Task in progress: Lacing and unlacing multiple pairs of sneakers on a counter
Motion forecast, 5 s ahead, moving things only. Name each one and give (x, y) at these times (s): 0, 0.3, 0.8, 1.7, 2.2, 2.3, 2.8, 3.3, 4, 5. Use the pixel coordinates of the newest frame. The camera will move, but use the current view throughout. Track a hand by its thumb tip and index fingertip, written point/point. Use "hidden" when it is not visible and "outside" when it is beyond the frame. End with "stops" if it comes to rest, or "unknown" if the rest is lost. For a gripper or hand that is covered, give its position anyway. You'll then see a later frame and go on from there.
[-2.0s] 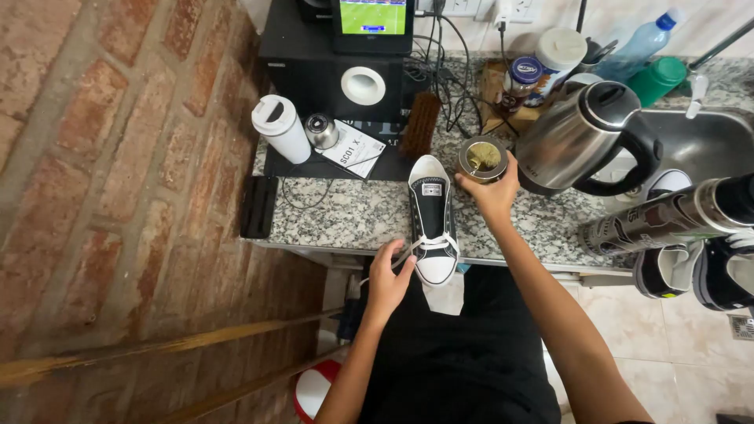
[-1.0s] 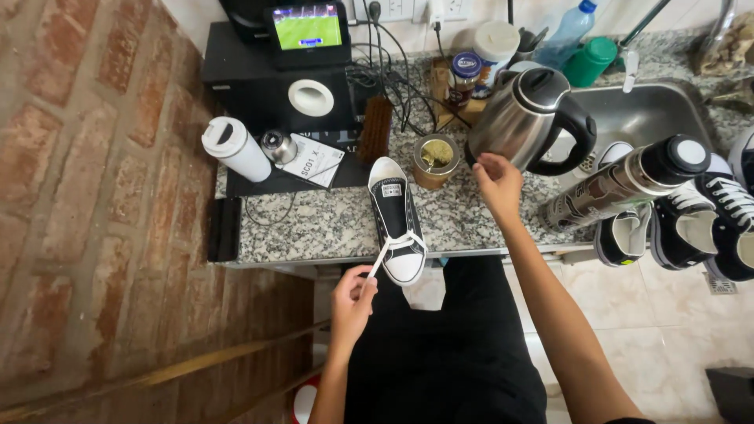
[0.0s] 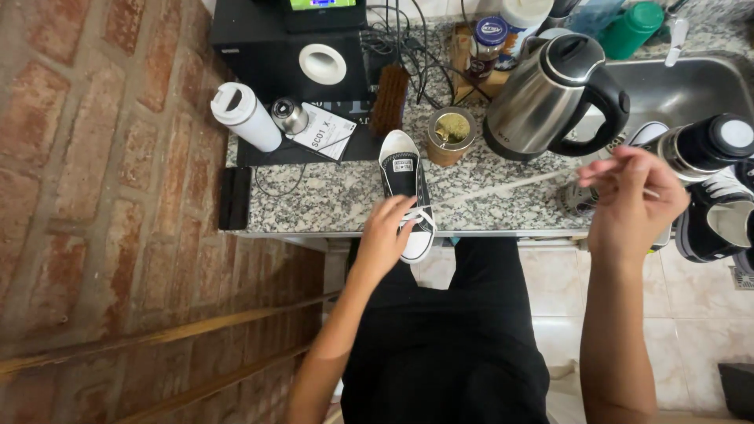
white shoelace: (454, 203) (467, 198) (424, 213) (428, 203) (429, 207) (430, 207) (429, 212) (434, 202) (421, 214) (410, 201)
left hand: (414, 221)/(415, 198) (419, 206)/(419, 205) (413, 213)/(409, 213) (428, 201)/(427, 211) (430, 196)/(428, 223) (432, 196)/(430, 221) (437, 200)/(438, 211) (452, 196)/(450, 199) (407, 188)/(408, 177) (324, 109)/(323, 115)
right hand: (642, 154)/(617, 152) (552, 166)/(602, 124) (426, 212)/(423, 202) (432, 207)/(434, 189) (436, 203)/(429, 197) (437, 201)/(431, 196) (436, 202)/(428, 197) (434, 194)/(432, 196) (417, 193)/(422, 195) (422, 231)/(430, 213)

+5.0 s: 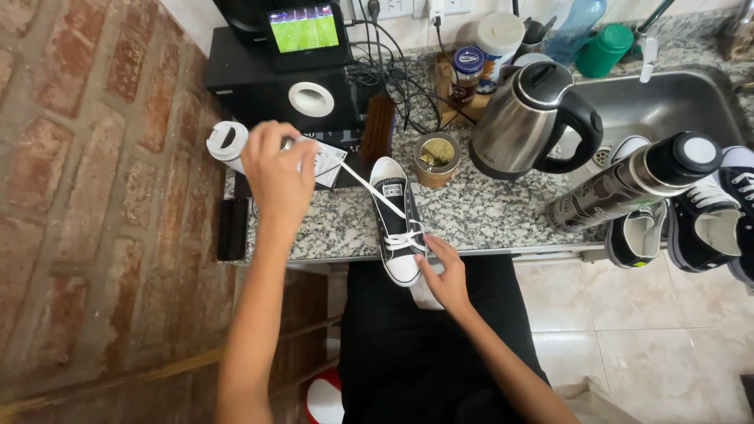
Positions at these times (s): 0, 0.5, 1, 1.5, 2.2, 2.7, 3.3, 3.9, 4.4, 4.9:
white shoelace: (401, 230) (395, 240) (411, 268) (374, 237) (368, 236) (387, 242) (390, 238) (390, 248) (387, 248) (388, 237)
black sneaker with white toe cap: (397, 221) (393, 223) (395, 219) (392, 220) (391, 223) (384, 223) (385, 223) (392, 221) (390, 224) (380, 226)
left hand: (314, 147)/(313, 153) (375, 130)/(386, 134) (410, 286)/(432, 242) (281, 209)/(292, 240) (273, 204)/(247, 185) (381, 234)/(382, 223) (370, 240)/(370, 232) (383, 231)/(377, 228) (387, 230)/(380, 227) (365, 225)/(361, 222)
right hand: (417, 256)/(424, 238) (417, 254)/(417, 245) (417, 308)/(407, 300) (407, 236)/(403, 223) (380, 234)/(378, 242) (389, 235)/(387, 246) (414, 240)/(400, 230) (406, 255)/(396, 249) (393, 236)/(390, 231) (406, 201)/(409, 202)

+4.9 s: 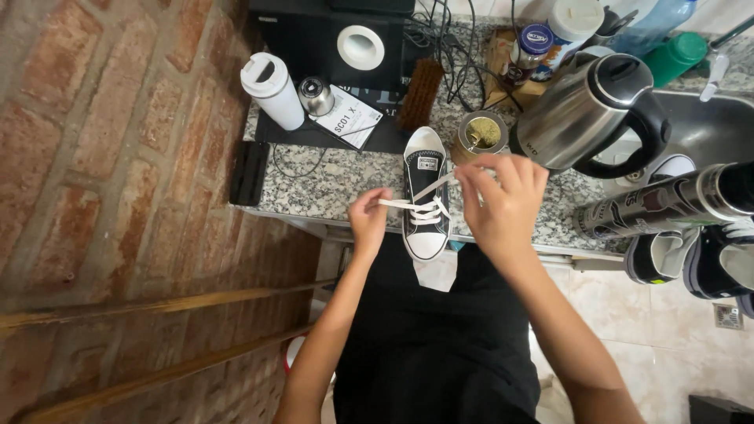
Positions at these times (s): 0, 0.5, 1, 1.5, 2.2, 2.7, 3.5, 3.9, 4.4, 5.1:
white shoelace: (422, 207) (434, 209) (436, 206) (439, 199) (450, 209) (447, 199) (435, 213) (440, 215) (440, 213) (430, 215)
black sneaker with white toe cap: (425, 193) (431, 197) (430, 194) (429, 194) (435, 197) (439, 197) (456, 196) (460, 198) (464, 198) (441, 197)
left hand: (393, 191)/(388, 187) (419, 211)/(421, 189) (422, 211)/(424, 203) (424, 205)/(425, 210) (424, 213)/(412, 185) (437, 197)/(436, 194) (464, 186)/(448, 202) (480, 197)/(460, 210) (479, 186)/(472, 204) (470, 180)/(460, 193)
right hand: (458, 172)/(462, 174) (448, 120)/(444, 126) (449, 95)/(450, 93) (473, 109)/(471, 109) (469, 101)/(461, 108) (607, 96)/(598, 96) (437, 254)/(435, 249) (470, 202)/(480, 173) (476, 191)/(479, 186) (458, 191)/(458, 189)

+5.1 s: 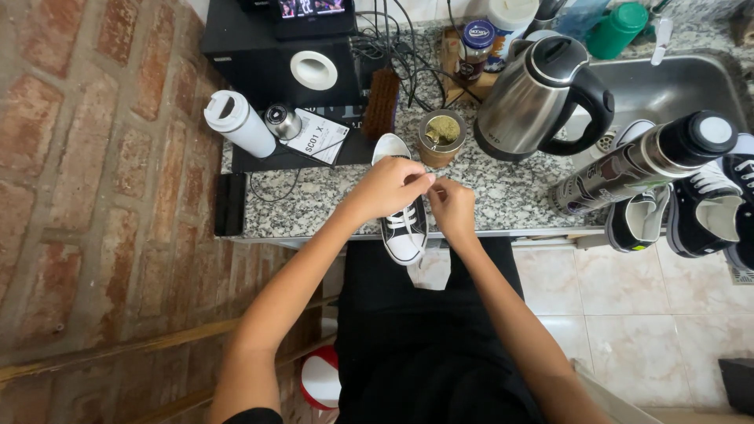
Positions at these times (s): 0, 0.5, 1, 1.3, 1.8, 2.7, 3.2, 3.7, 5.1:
white shoelace: (402, 219) (401, 221) (404, 220) (406, 209) (402, 206) (399, 215) (394, 208) stops
left hand: (428, 180)/(422, 194) (438, 185)/(424, 193) (428, 187)/(428, 186) (400, 192)/(400, 188) (375, 166)/(371, 159) (409, 166)/(404, 171) (336, 132)/(335, 136) (334, 136)/(339, 136) (332, 157)/(337, 154)
right hand: (429, 191)/(429, 189) (422, 181)/(424, 180) (420, 186)/(422, 182) (413, 190)/(418, 183) (401, 213)/(417, 198) (414, 199)/(410, 193) (406, 193)/(403, 191) (410, 195)/(403, 193) (406, 189)/(404, 187)

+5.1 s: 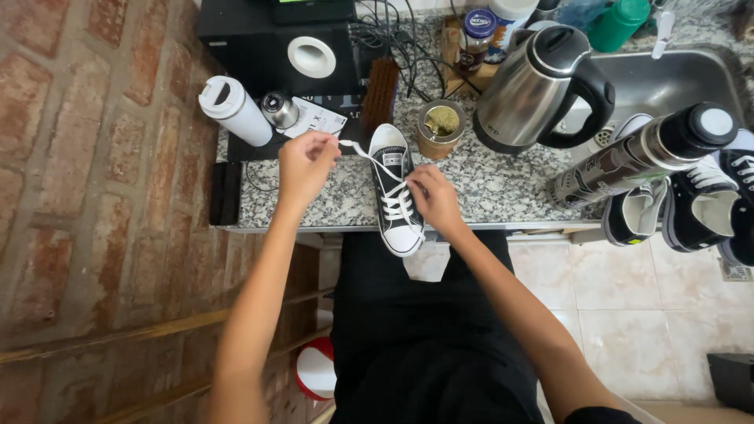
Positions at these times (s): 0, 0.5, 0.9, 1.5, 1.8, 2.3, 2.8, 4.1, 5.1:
left hand: (334, 146)/(339, 143) (316, 150)/(315, 141) (402, 183)/(402, 177) (406, 177)/(404, 181) (407, 174)/(404, 178) (408, 179)/(410, 179) (409, 182)/(408, 180) (423, 251)/(433, 223) (382, 205)/(383, 183)
right hand: (407, 180)/(406, 178) (409, 180)/(405, 180) (417, 184)/(412, 174) (419, 186)/(414, 181) (421, 183)/(412, 184) (427, 185)/(416, 186) (422, 188)/(415, 187) (414, 261)/(416, 263) (382, 201)/(378, 205)

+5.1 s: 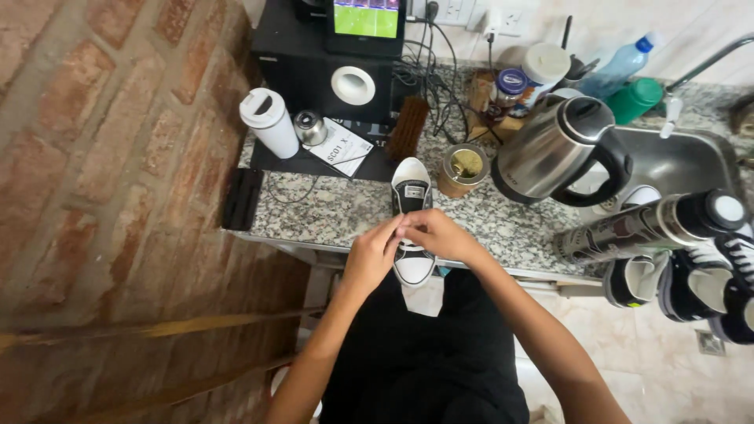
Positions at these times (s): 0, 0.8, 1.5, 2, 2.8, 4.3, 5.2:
steel thermos with stickers: (648, 227) (648, 227) (648, 227) (648, 227) (648, 227) (648, 227) (611, 287)
left hand: (401, 235)/(405, 215) (381, 231)/(389, 221) (392, 221)/(388, 214) (377, 218)/(376, 213) (401, 223)/(403, 212) (378, 299)/(374, 298) (489, 201)/(464, 160)
right hand: (401, 231)/(396, 234) (407, 268)/(395, 266) (408, 221)/(406, 215) (419, 213)/(418, 210) (432, 201)/(427, 196) (601, 223)/(693, 254) (563, 295)/(610, 276)

